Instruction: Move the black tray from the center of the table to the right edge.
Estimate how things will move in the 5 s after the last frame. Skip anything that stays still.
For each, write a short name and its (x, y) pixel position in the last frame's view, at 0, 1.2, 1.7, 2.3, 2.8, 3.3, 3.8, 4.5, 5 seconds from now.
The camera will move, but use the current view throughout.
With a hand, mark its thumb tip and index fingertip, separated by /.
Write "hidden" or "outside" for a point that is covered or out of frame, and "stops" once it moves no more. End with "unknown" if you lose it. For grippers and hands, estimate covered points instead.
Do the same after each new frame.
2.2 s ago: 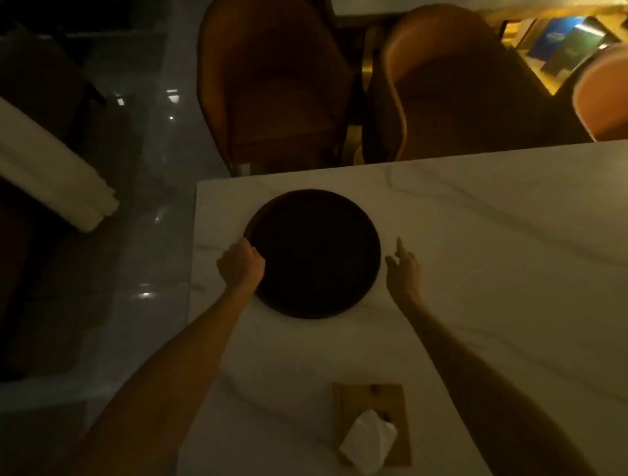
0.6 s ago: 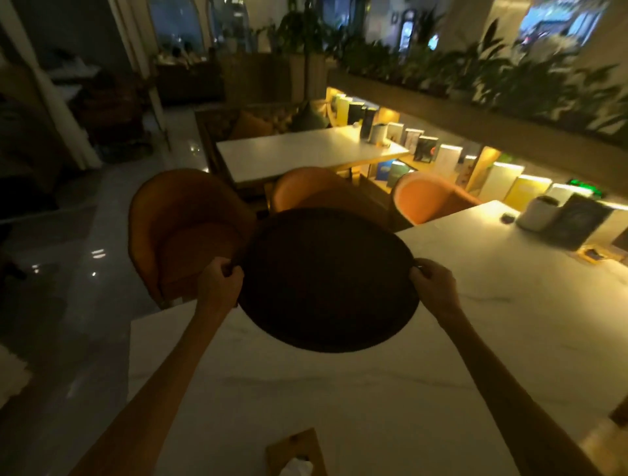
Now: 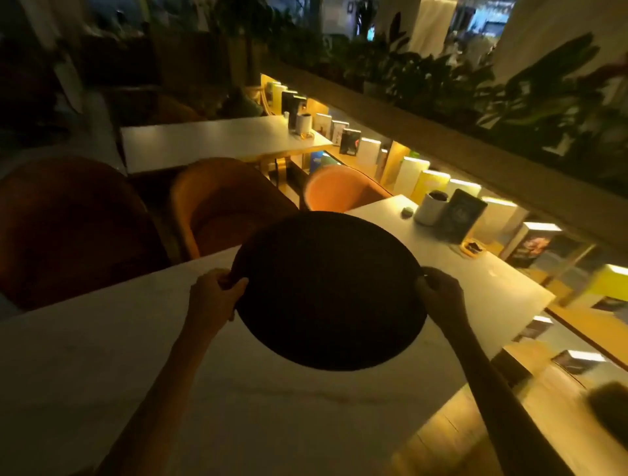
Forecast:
round black tray: (330, 291) (450, 260) (437, 259) (423, 249) (422, 246) (420, 246) (420, 243) (417, 247) (413, 247)
left hand: (245, 281)/(238, 288) (426, 258)/(403, 254) (421, 261)/(399, 261) (403, 250)/(387, 246) (414, 256)/(397, 241) (419, 260)/(408, 248) (413, 258)/(397, 241) (399, 259)/(389, 262) (396, 253)/(389, 261)
right hand: (419, 278)/(412, 271) (484, 260)/(497, 256) (462, 257)/(469, 254) (447, 252)/(457, 249) (446, 252)/(456, 252) (432, 262)/(436, 249) (435, 257)/(447, 243) (451, 262)/(452, 263) (454, 253)/(455, 260)

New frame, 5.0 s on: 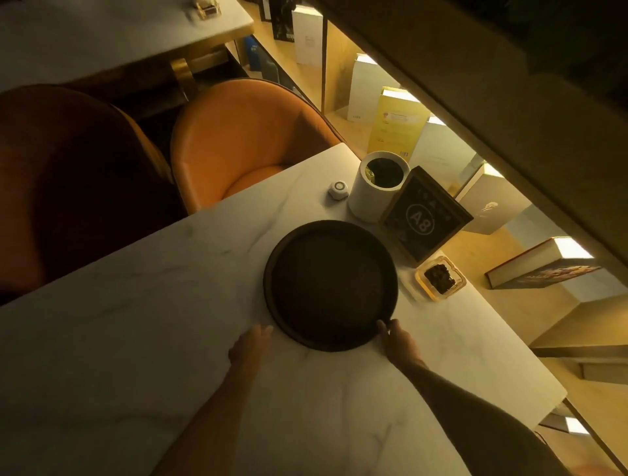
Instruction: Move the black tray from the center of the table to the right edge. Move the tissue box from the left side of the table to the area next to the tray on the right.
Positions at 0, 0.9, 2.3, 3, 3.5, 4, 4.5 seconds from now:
left hand: (267, 326)/(259, 335) outside outside outside outside outside outside
right hand: (381, 323)/(386, 329) outside outside outside outside outside outside

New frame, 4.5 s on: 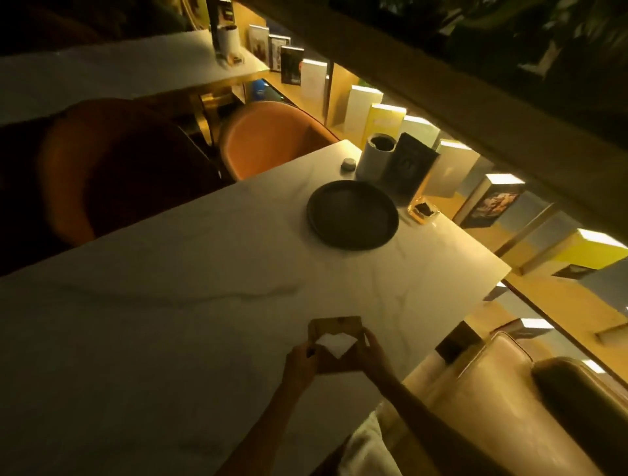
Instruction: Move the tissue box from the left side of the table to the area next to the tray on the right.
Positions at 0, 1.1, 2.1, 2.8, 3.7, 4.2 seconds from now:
wooden tissue box: (337, 344) (425, 264) (474, 238) (468, 232) (466, 231) (471, 234)
left hand: (323, 349)/(320, 345) (424, 272)/(423, 277) (473, 244)/(460, 248) (467, 236)/(455, 239) (470, 238)/(454, 240) (473, 242)/(460, 244)
right hand: (352, 341)/(362, 327) (438, 256)/(432, 246) (485, 236)/(477, 228) (482, 231)/(473, 225) (478, 227)/(470, 217) (484, 229)/(474, 220)

